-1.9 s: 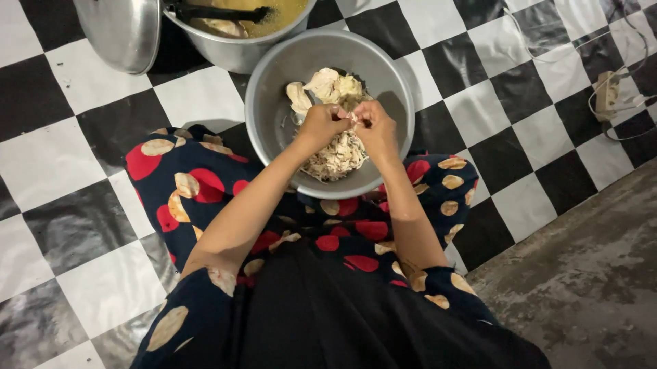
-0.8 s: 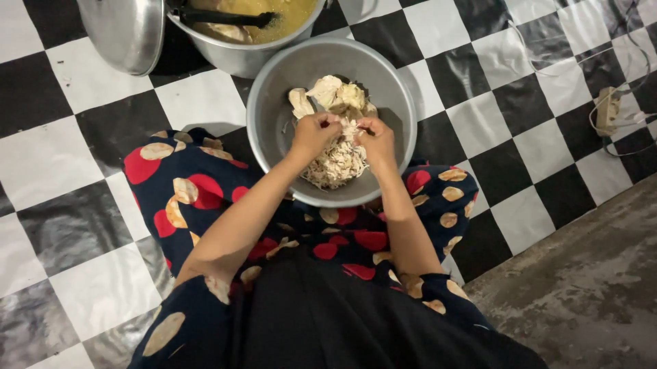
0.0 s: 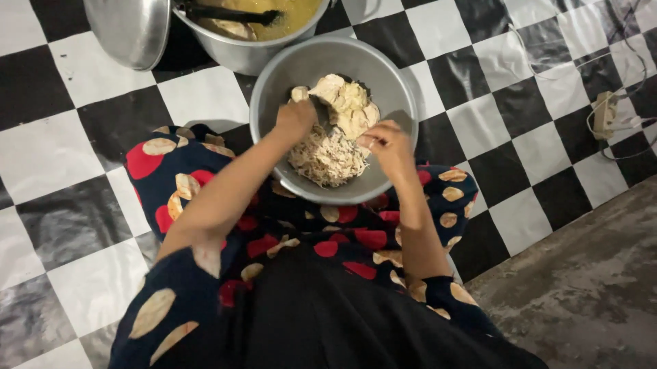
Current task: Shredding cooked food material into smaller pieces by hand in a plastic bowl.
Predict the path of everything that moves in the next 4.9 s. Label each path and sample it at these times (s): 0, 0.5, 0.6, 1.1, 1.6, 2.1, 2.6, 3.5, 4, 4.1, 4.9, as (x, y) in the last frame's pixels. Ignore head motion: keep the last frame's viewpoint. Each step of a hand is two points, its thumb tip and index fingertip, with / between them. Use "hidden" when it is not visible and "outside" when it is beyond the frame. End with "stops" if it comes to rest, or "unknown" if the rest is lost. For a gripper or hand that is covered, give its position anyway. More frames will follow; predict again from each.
chunk of cooked chicken: (300, 97) (328, 115) (344, 122) (336, 135) (340, 114) (334, 118) (333, 118) (336, 121) (329, 124) (330, 124) (334, 116)
left hand: (308, 106)/(305, 109) (327, 113)/(321, 112) (341, 124)/(339, 118) (337, 124)/(338, 118) (337, 135)/(337, 98) (329, 129)/(324, 95) (338, 135)/(331, 105) (336, 135)/(335, 112) (328, 125)/(329, 105) (330, 128)/(329, 113) (338, 132)/(329, 105)
right hand: (358, 142)/(363, 138) (355, 142)/(360, 122) (338, 133)/(351, 110) (338, 134)/(341, 120) (358, 124)/(354, 112) (366, 131)/(359, 125) (343, 134)/(343, 119) (337, 133)/(345, 122) (369, 124)/(362, 120) (353, 124)/(352, 122) (364, 128)/(356, 122)

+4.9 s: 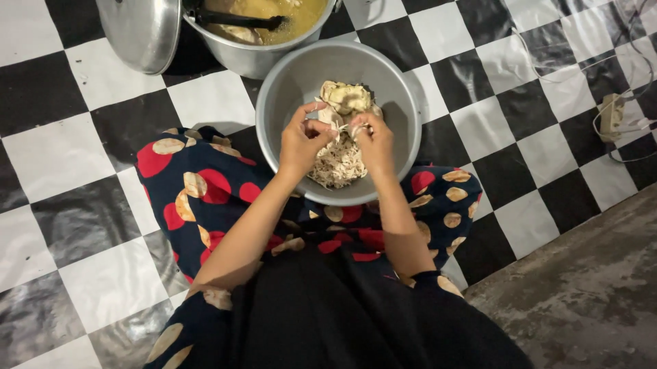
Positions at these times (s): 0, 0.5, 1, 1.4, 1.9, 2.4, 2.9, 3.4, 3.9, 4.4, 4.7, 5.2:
chunk of cooked chicken: (330, 120) (327, 117) (329, 121) (336, 134) (336, 135) (336, 132) (332, 129) (336, 134) (331, 126) (326, 125) (322, 122) (323, 120)
left hand: (334, 135)/(324, 106) (331, 136)/(322, 101) (328, 131)/(326, 109) (341, 140)/(338, 137) (342, 140)/(335, 138) (338, 137)/(329, 137) (334, 134)/(329, 137) (338, 149)/(336, 146) (334, 141)/(331, 118) (329, 144)/(321, 120) (327, 142)/(319, 115) (324, 137)/(319, 113)
right hand: (361, 130)/(352, 124) (348, 139)/(342, 124) (352, 131)/(349, 124) (351, 137)/(347, 122) (355, 141)/(347, 120) (360, 134)/(357, 117) (345, 132)/(342, 119) (349, 127)/(344, 121) (337, 138)/(342, 125) (342, 139)/(339, 128) (338, 143)/(333, 134) (354, 131)/(344, 121)

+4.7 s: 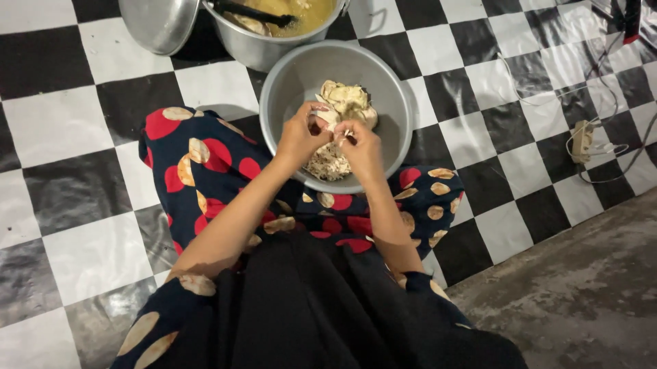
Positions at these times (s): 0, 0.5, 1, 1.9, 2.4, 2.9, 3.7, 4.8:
chunk of cooked chicken: (327, 118) (329, 116) (328, 111) (323, 111) (337, 128) stops
left hand: (331, 137)/(325, 111) (329, 132)/(325, 109) (330, 129)/(329, 101) (324, 111)/(319, 105) (339, 134)/(336, 122) (339, 136)/(337, 117) (336, 139)/(338, 126) (329, 138)/(332, 122)
right hand: (341, 139)/(337, 130) (356, 129)/(347, 120) (345, 129)/(342, 118) (347, 143)/(342, 137) (357, 135)/(357, 118) (366, 131)/(361, 125) (345, 138)/(351, 125) (355, 136)/(348, 131)

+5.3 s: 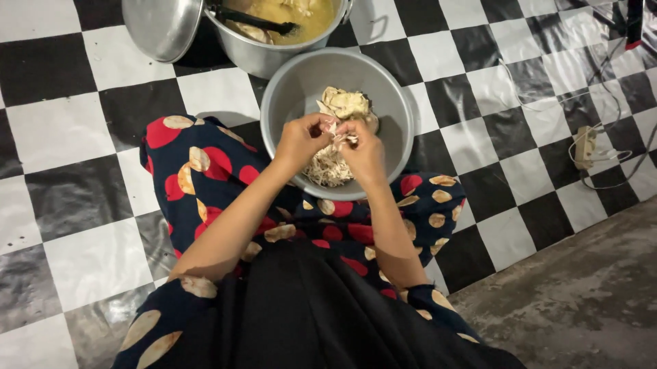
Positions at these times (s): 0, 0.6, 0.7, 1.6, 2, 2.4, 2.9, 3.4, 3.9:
chunk of cooked chicken: (333, 129) (335, 131) (332, 125) (333, 130) (335, 130) (333, 128) (331, 115) (331, 125) (312, 131)
left hand: (333, 141)/(333, 123) (333, 143)/(334, 126) (333, 141)/(332, 120) (330, 142)/(329, 127) (330, 138)/(330, 123) (333, 139)/(333, 121) (334, 133)/(336, 100) (329, 131)/(330, 125) (313, 131)/(308, 139)
right hand: (342, 143)/(339, 133) (343, 139)/(345, 123) (342, 136)/(347, 123) (343, 138)/(341, 129) (343, 139)/(340, 126) (342, 138)/(342, 128) (352, 130)/(350, 117) (363, 135)/(360, 128) (353, 143)/(350, 134)

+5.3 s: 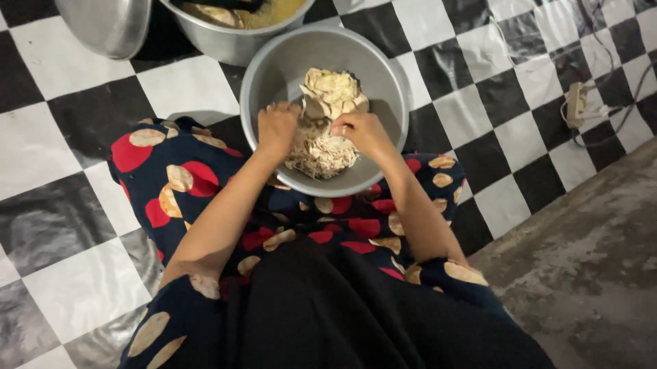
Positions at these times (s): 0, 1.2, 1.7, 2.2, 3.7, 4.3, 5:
gray plastic bowl: (324, 111) (324, 111) (324, 111) (324, 111) (332, 109) (330, 90) (333, 90)
chunk of cooked chicken: (295, 109) (297, 107) (308, 114) (314, 115) (279, 97) (278, 78) (346, 77)
left hand: (291, 122)/(293, 117) (312, 124)/(309, 115) (323, 130)/(320, 112) (319, 123)/(321, 110) (279, 105)/(279, 91) (276, 81)/(276, 72) (343, 88)/(347, 63)
right hand: (334, 134)/(333, 128) (335, 139)/(330, 137) (326, 133)/(330, 114) (342, 124)/(338, 115) (380, 143)/(378, 135) (373, 124)/(375, 116) (368, 107)/(368, 88)

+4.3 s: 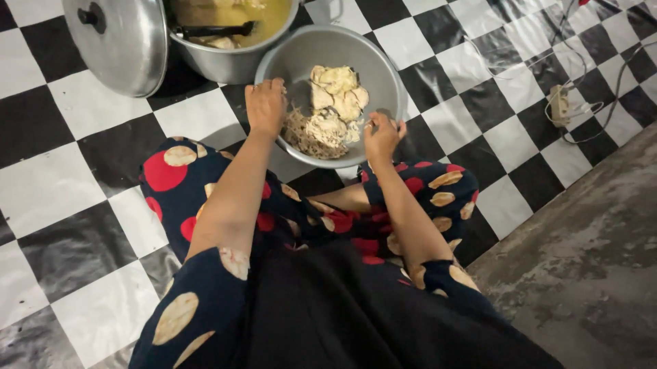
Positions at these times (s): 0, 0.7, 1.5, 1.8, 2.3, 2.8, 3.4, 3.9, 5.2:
chunk of cooked chicken: (282, 90) (340, 74) (332, 89) (336, 91) (334, 95) (336, 97) (333, 94) (335, 96) (344, 99)
left hand: (280, 94)/(280, 84) (339, 83)/(339, 63) (333, 96)/(333, 80) (334, 100)/(332, 89) (332, 102)/(331, 89) (335, 104)/(332, 91) (334, 102)/(328, 86) (337, 104)/(332, 89) (344, 113)/(341, 102)
right hand: (370, 124)/(371, 117) (362, 101)/(360, 85) (336, 95)/(343, 87) (340, 94)/(348, 82) (342, 96)/(340, 90) (347, 96)/(345, 86) (344, 103)/(341, 94) (348, 100)/(345, 92) (350, 92)/(350, 89)

